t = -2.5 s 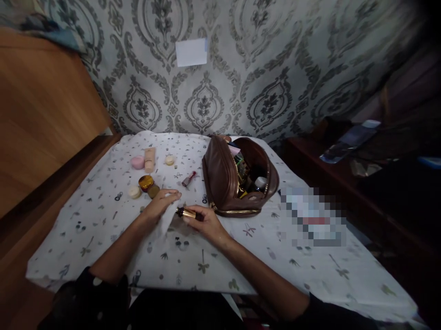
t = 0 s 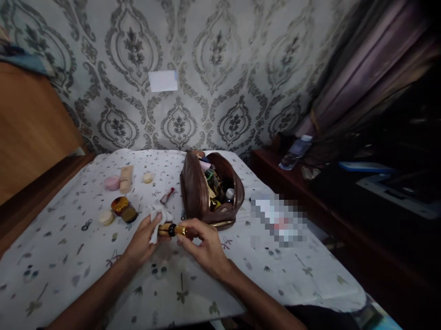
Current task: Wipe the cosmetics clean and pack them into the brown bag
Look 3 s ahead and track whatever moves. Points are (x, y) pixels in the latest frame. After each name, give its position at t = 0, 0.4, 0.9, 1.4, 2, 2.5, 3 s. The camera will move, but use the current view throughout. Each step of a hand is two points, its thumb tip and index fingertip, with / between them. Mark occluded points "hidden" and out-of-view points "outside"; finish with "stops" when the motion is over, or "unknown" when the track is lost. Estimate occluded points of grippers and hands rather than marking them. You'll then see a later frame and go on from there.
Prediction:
gold and black cosmetic tube: (172, 230) (242, 186) (223, 189) (214, 196) (216, 197) (217, 199) (219, 199)
white wipe: (156, 227) (197, 207) (196, 208) (196, 207) stops
left hand: (167, 212)/(166, 216) (189, 203)/(208, 186) (175, 202)/(206, 189) (177, 202)/(206, 189) stops
right hand: (179, 234)/(179, 229) (250, 189)/(249, 185) (223, 192)/(221, 193) (218, 199)/(222, 203) (221, 194)/(217, 201) (224, 198)/(219, 206) (224, 196)/(224, 206)

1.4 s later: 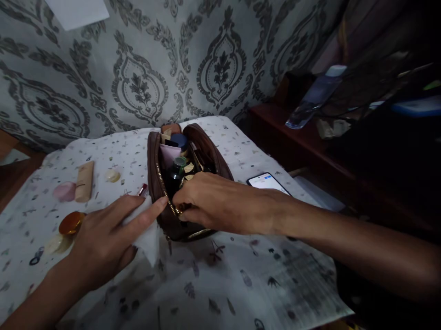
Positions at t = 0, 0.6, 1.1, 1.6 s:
gold and black cosmetic tube: (178, 210) (182, 211) (184, 214) (184, 219)
right hand: (185, 213)/(190, 222) (189, 205)/(184, 217) (196, 209)/(187, 227) (192, 212)/(192, 231)

